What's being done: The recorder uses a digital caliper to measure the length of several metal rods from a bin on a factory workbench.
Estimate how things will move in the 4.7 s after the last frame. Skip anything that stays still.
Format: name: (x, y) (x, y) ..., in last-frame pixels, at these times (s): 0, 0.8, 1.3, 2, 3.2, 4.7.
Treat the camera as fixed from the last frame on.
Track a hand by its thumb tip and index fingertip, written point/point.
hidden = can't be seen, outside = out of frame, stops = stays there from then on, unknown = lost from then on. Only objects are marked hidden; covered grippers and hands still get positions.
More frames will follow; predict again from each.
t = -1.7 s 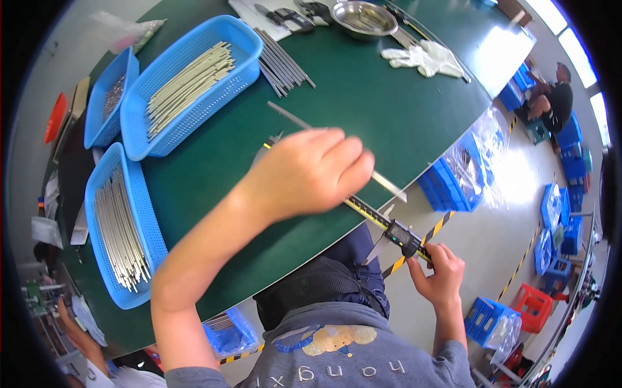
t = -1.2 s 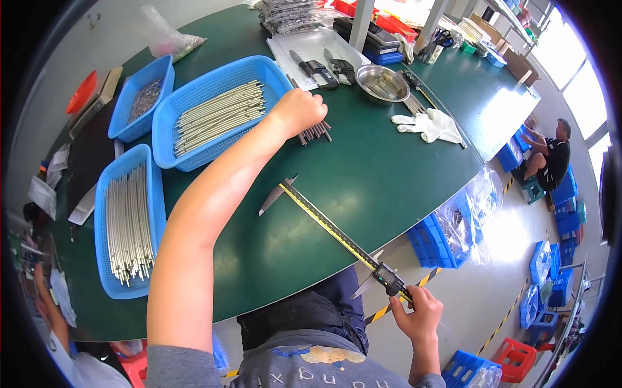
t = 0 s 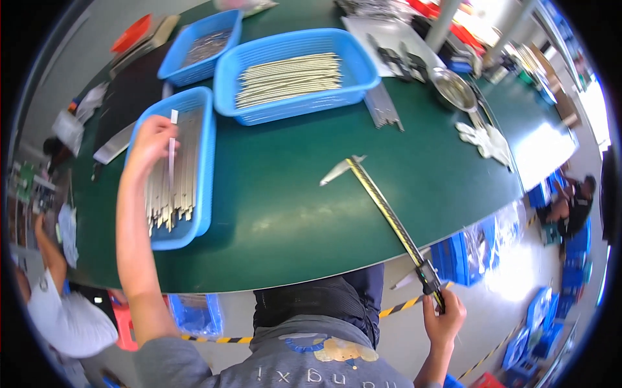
metal rod: (172, 163) (366, 238) (364, 238) (356, 234) (367, 239) hidden
left hand: (173, 126)/(172, 125) (389, 292)/(381, 280) (381, 285)/(386, 280) (372, 277)/(375, 271) (379, 266)/(387, 260) (189, 127)/(189, 127)
right hand: (426, 298)/(440, 294) (426, 302)/(439, 297) (426, 303)/(439, 298) (419, 304)/(434, 299) (415, 304)/(430, 300) (427, 298)/(440, 293)

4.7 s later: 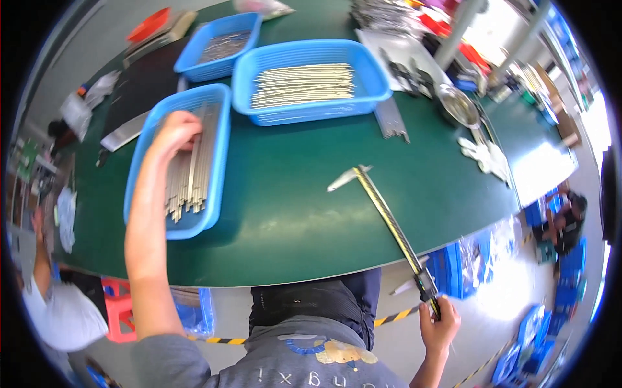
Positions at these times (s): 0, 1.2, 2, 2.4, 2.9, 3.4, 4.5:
digital caliper: (402, 241) (397, 243) (389, 245) stops
metal rod: (194, 155) (363, 245) (357, 240) stops
left hand: (199, 124)/(199, 125) (370, 277)/(379, 272) (363, 267)/(369, 261) (360, 264)/(371, 258) (351, 255)/(373, 250) (355, 257)/(369, 251) (357, 262)/(369, 256)
right hand: (422, 306)/(436, 301) (421, 311)/(434, 305) (414, 314)/(428, 306) (410, 312)/(426, 309) (405, 311)/(422, 306) stops

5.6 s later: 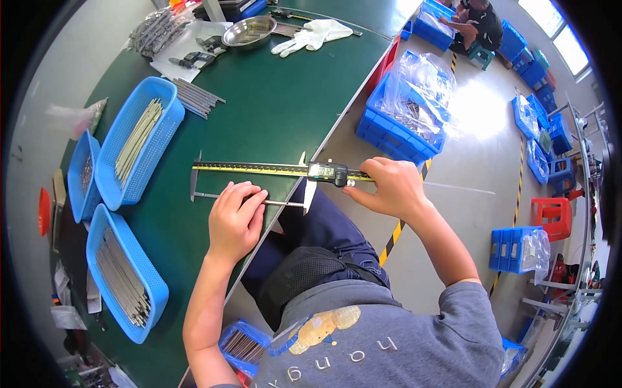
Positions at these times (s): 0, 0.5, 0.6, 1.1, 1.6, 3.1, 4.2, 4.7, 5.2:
digital caliper: (284, 170) (259, 161) (282, 161) (265, 166) (269, 167) (305, 168) (307, 167) (301, 172) (294, 183)
metal rod: (249, 200) (248, 158) (276, 108) (294, 31) hidden hidden hidden hidden hidden
left hand: (262, 207)/(264, 194) (249, 162)/(252, 148) (278, 119)/(285, 104) (288, 37)/(292, 35) (126, 134)/(120, 125) (285, 224)/(284, 212) (294, 217)/(283, 209) (286, 224)/(281, 214) (273, 221)/(270, 216)
right hand: (348, 189)/(370, 177) (327, 167)/(322, 144) (326, 167)/(323, 146) (320, 175)/(317, 153) (341, 171)/(337, 141) (381, 194)/(383, 172) (382, 194)/(385, 173) (380, 199)/(382, 179) (373, 208)/(376, 189)

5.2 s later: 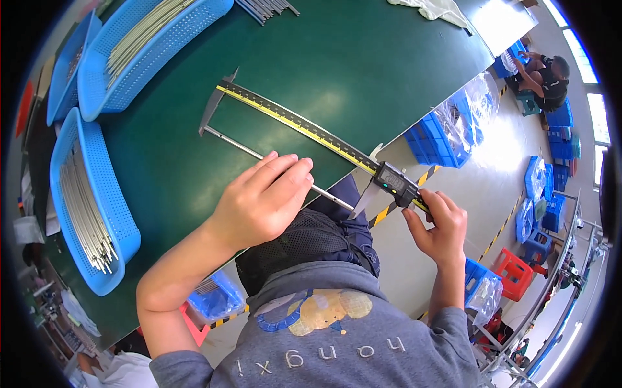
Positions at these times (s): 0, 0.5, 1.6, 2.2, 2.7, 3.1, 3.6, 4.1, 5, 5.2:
digital caliper: (332, 143) (327, 144) (326, 135) (341, 84) (357, 114) (349, 127) (350, 128) (350, 129) (333, 137) (329, 140)
metal rod: (279, 166) (275, 167) (276, 162) (165, 20) hidden hidden hidden hidden hidden hidden
metal rod: hidden hidden hidden hidden (110, 167) (64, 152) (300, 169) (290, 160) (279, 165) (277, 166)
left hand: (301, 188)/(301, 180) (292, 188)/(299, 176) (284, 179)/(286, 166) (168, 26)/(169, 22) (108, 146)/(107, 159) (67, 130)/(64, 121) (305, 183)/(307, 178) (297, 178)/(296, 169) (279, 171)/(284, 162) (275, 173)/(281, 162)
right hand: (406, 211)/(419, 195) (400, 211)/(417, 200) (398, 199)/(415, 190) (422, 169)/(433, 162) (424, 180)/(433, 174) (415, 192)/(430, 182) (418, 196)/(431, 185) (418, 199)/(432, 187) (409, 206)/(424, 194) (406, 209)/(422, 196)

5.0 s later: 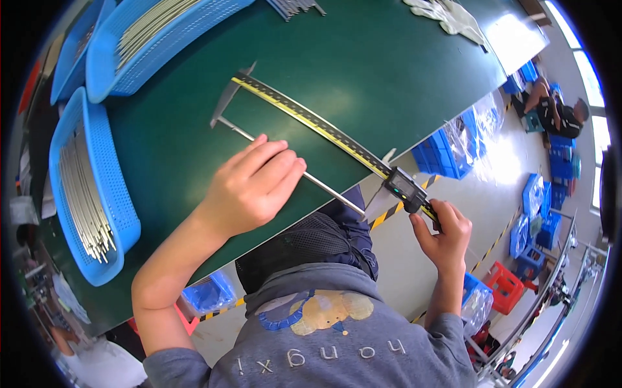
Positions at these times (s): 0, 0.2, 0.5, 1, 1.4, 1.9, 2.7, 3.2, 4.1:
digital caliper: (344, 142) (340, 145) (339, 147) (334, 151) (335, 153) (344, 143) (342, 141) (334, 148) (342, 130)
metal rod: (292, 167) (289, 168) (289, 168) (285, 170) (286, 171) (293, 165) (289, 163) (285, 169) (173, 55)
left hand: (291, 173)/(297, 164) (286, 174)/(294, 164) (284, 175)/(292, 164) (275, 171)/(293, 155) (273, 170)/(291, 154) (296, 180)/(306, 169) (292, 177)/(304, 166) (283, 173)/(299, 161) (163, 67)/(160, 64)
right hand: (413, 216)/(429, 206) (410, 219)/(427, 208) (411, 219)/(426, 208) (400, 220)/(418, 208) (398, 223)/(418, 209) (409, 219)/(425, 210) (414, 217)/(427, 208) (400, 220)/(421, 214) (410, 202)/(426, 194)

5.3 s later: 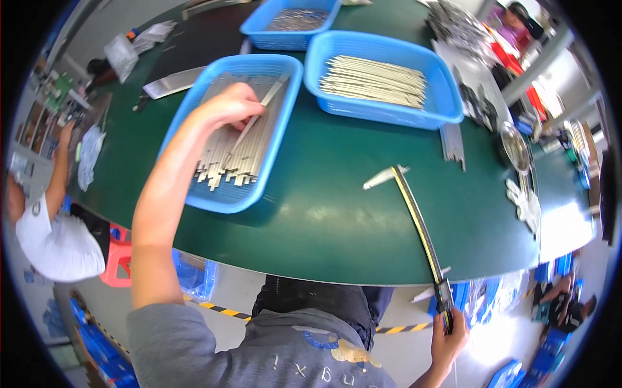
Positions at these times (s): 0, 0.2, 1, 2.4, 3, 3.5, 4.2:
digital caliper: (429, 248) (422, 245) (420, 247) (407, 247) (405, 250) (411, 267) (408, 240)
metal rod: (252, 120) (294, 80) (389, 242) (382, 241) (379, 240) (446, 232) (440, 124)
left hand: (263, 109)/(257, 114) (299, 99)/(299, 87) (386, 260)/(392, 257) (376, 244)/(389, 244) (371, 239)/(389, 239) (436, 242)/(453, 241) (436, 120)/(438, 118)
right hand: (437, 316)/(450, 313) (436, 317)/(447, 312) (434, 317)/(446, 314) (416, 318)/(434, 318) (414, 316)/(432, 312) (420, 316)/(434, 310) (423, 310)/(437, 304)

